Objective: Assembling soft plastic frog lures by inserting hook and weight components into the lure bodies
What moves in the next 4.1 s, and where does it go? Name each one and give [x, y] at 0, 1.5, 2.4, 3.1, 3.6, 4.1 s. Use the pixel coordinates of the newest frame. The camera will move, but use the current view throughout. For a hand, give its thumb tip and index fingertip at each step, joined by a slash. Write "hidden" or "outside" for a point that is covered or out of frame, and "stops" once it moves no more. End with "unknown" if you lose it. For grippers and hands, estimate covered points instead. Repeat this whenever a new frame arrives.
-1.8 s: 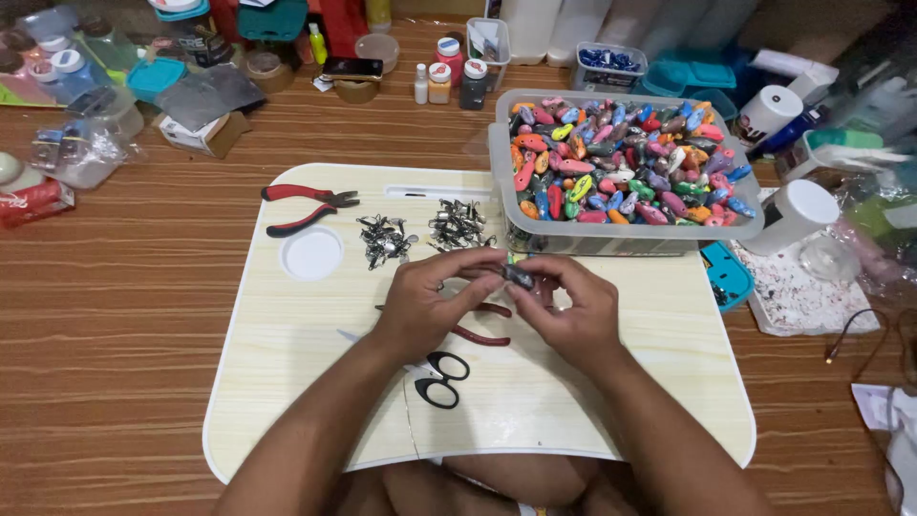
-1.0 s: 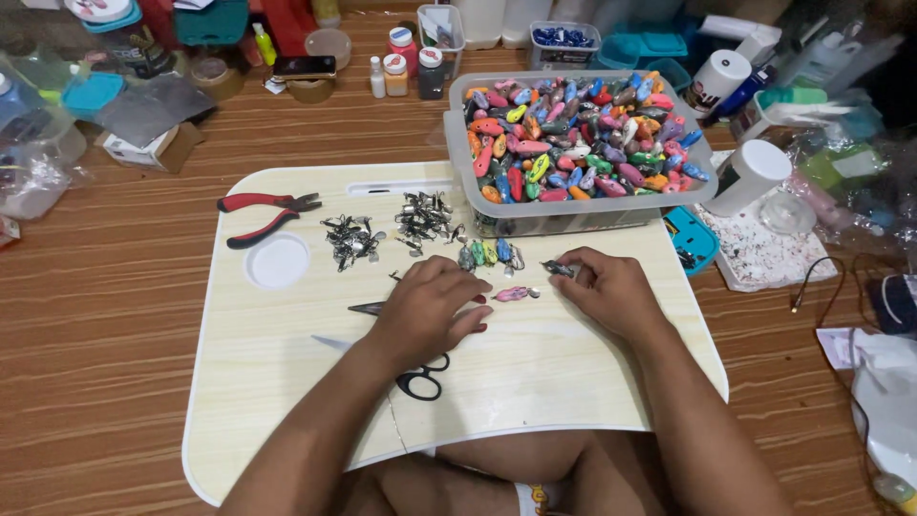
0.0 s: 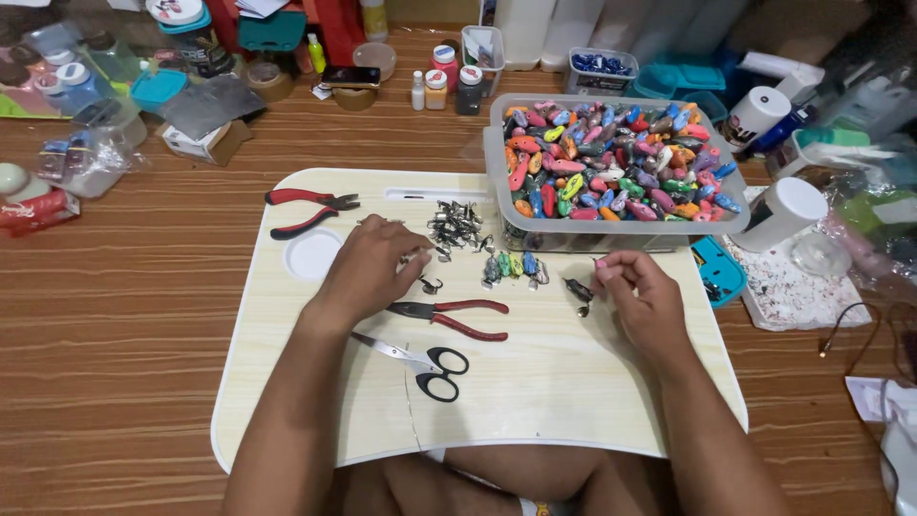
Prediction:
pink frog lure: [602, 267] [590, 285] stops
metal double hook with weight: [430, 285] [406, 245] [408, 246] [473, 250] [465, 243] [466, 243]
left hand: [420, 260]/[428, 249] [426, 246]/[428, 236] [440, 238]/[440, 227] [463, 260]/[462, 241] [460, 254]/[457, 229] [455, 247]/[461, 226]
right hand: [599, 273]/[597, 263] [427, 434]/[404, 436] [428, 348]/[424, 348] [495, 258]/[488, 249] [501, 255]/[493, 244] [489, 258]/[486, 249]

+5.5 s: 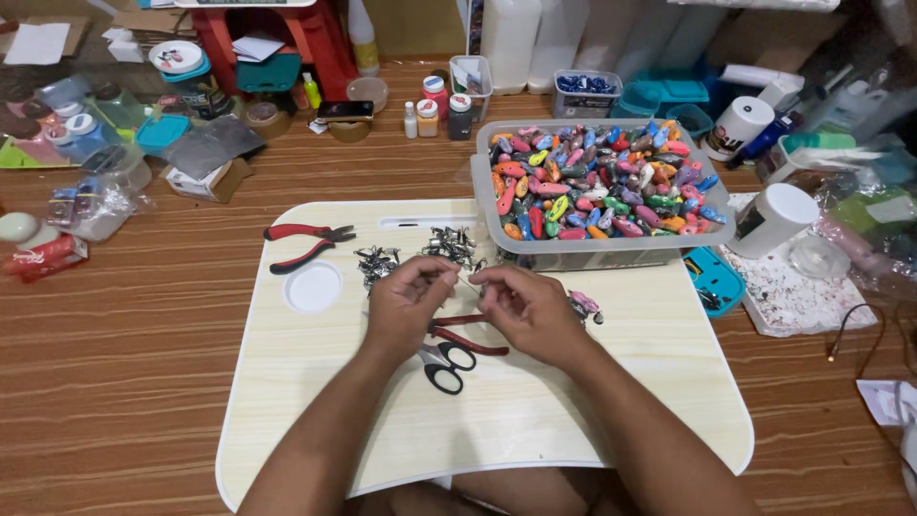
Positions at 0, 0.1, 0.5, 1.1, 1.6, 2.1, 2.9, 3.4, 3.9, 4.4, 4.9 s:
metal double hook with weight: [457, 274] [451, 271] [470, 275] [461, 295] [466, 293] [472, 284] [452, 276] [464, 284] [436, 293] [431, 278] [428, 276]
thin threading wire: [467, 282] [461, 281] [474, 276] [473, 281] [472, 290] [478, 282] [487, 271] [485, 273] hidden hidden hidden
left hand: [451, 277]/[455, 269] [445, 272]/[449, 263] [472, 286]/[470, 267] [459, 279]/[467, 286] [460, 288]/[465, 299] [471, 289]/[478, 278] [446, 273]/[453, 279] [461, 285]/[468, 292] [429, 264]/[444, 273] [416, 259]/[430, 261] [411, 254]/[425, 253]
right hand: [482, 306]/[474, 283] [487, 311]/[472, 288] [482, 289]/[475, 275] [486, 283]/[483, 276] [482, 297]/[477, 288] [486, 291]/[476, 277] [520, 271]/[526, 263] [535, 251]/[536, 246] [513, 253]/[518, 235] [508, 259]/[514, 232] [508, 261]/[514, 229]

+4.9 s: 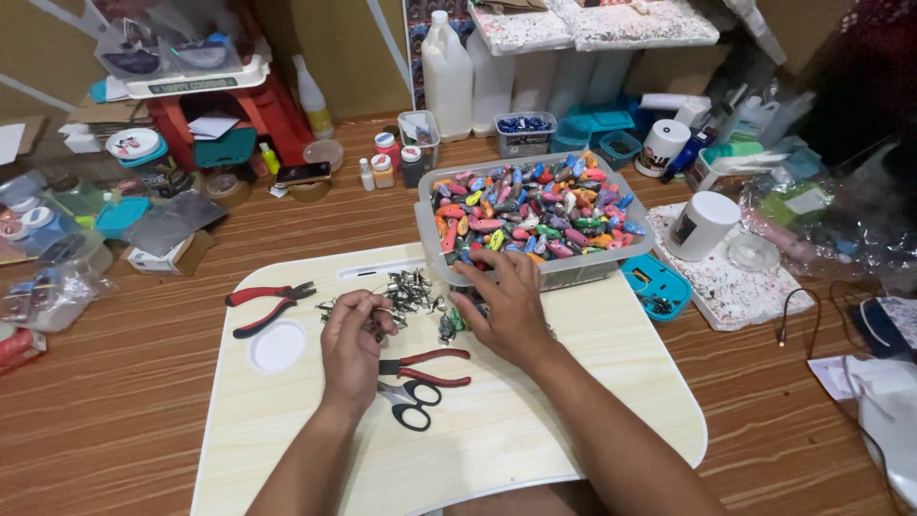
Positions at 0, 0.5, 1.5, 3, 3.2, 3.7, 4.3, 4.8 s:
metal double hook with weight: [381, 320] [402, 331] [435, 333] [417, 331] [416, 331] [399, 324] [371, 327] [371, 329]
thin threading wire: hidden hidden [437, 314] hidden hidden hidden hidden [389, 276]
left hand: [362, 301]/[376, 298] [397, 312]/[411, 313] [427, 336]/[436, 333] [416, 335]/[425, 324] [416, 333]/[426, 324] [393, 321]/[406, 312] [365, 307]/[380, 302] [362, 307]/[379, 301]
right hand: [452, 295]/[453, 266] [451, 302]/[440, 279] [438, 314]/[434, 302] [421, 324]/[414, 298] [422, 325]/[416, 298] [422, 326]/[419, 291] [501, 255]/[498, 246] [474, 276]/[468, 253]

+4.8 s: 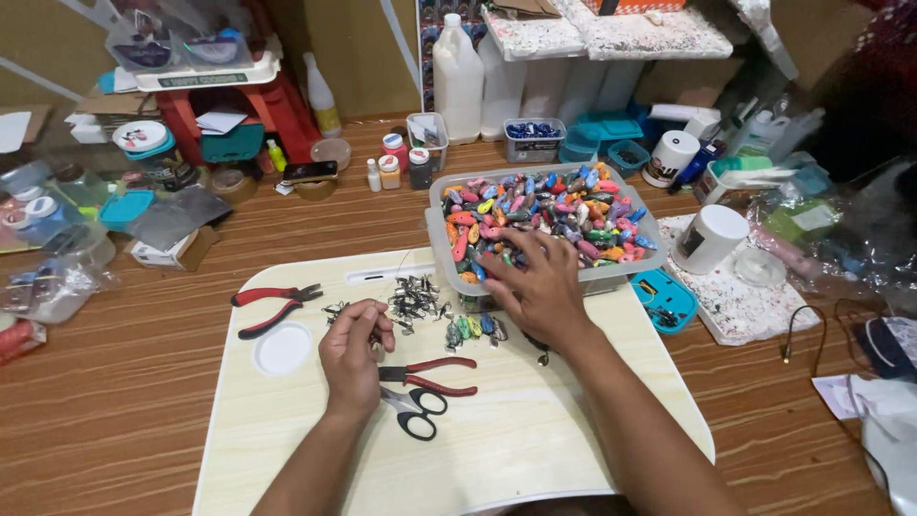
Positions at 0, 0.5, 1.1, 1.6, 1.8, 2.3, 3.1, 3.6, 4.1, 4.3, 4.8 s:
thin threading wire: [397, 280] [386, 275] [379, 275] stops
red lure body: hidden hidden hidden hidden hidden hidden hidden [526, 253] [585, 222] [588, 225] hidden
right hand: [484, 283]/[479, 258] [516, 258]/[512, 248] [490, 277]/[480, 259] [480, 279]/[481, 263] [493, 270]/[496, 261] [557, 240]/[553, 223] [484, 279]/[482, 262] [514, 252]/[523, 242] [573, 221]/[580, 212] [583, 221]/[581, 214] [565, 242]/[571, 224]

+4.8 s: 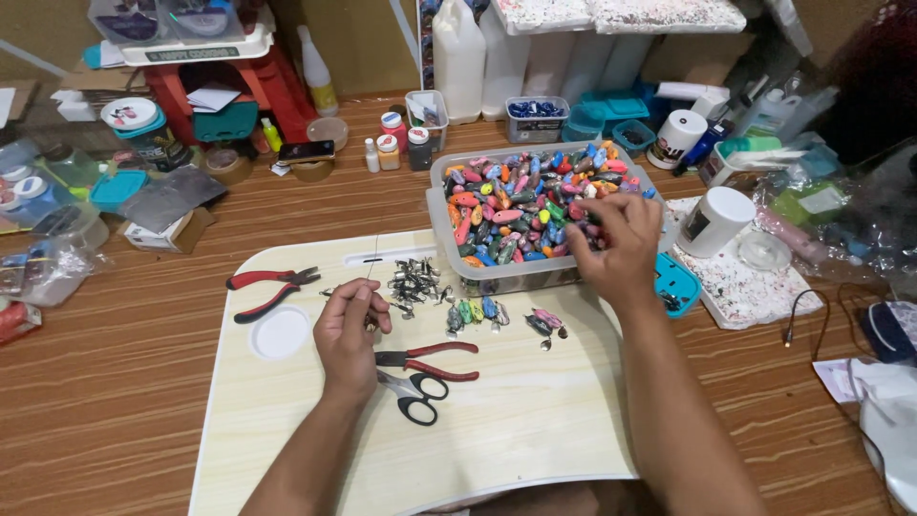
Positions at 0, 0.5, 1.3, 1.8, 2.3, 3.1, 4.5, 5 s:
right hand: [570, 225]/[577, 206] [583, 208]/[581, 209] [562, 235]/[574, 220] [566, 224]/[564, 215] [563, 222]/[563, 215] [534, 193]/[543, 183] [475, 233]/[455, 195] [505, 200]/[504, 185]

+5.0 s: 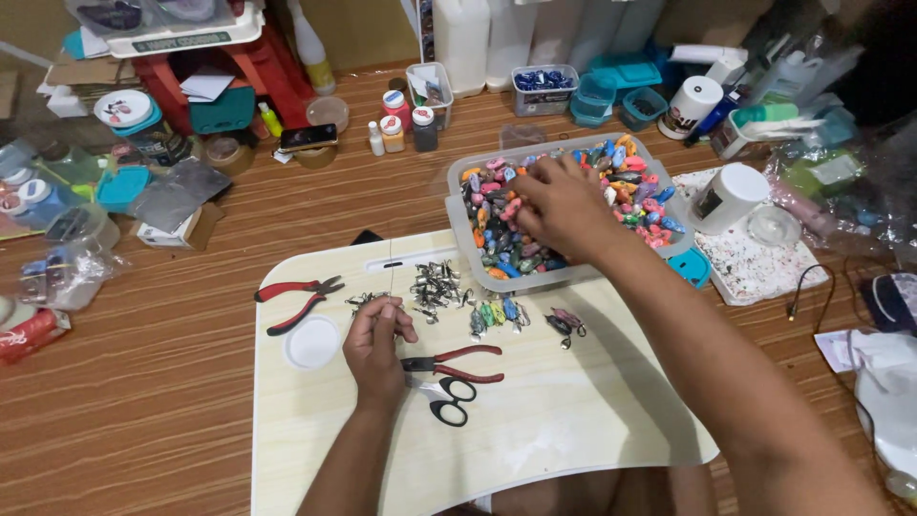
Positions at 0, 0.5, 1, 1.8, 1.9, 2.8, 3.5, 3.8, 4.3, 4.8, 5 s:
right hand: [521, 211]/[519, 195] [569, 203]/[558, 181] [515, 199]/[511, 188] [560, 188]/[543, 164] [563, 193]/[552, 167] [574, 206]/[564, 188] [608, 234]/[606, 203] [592, 204]/[589, 171] [552, 184]/[543, 169] [548, 169]/[548, 156] [546, 165]/[547, 146]

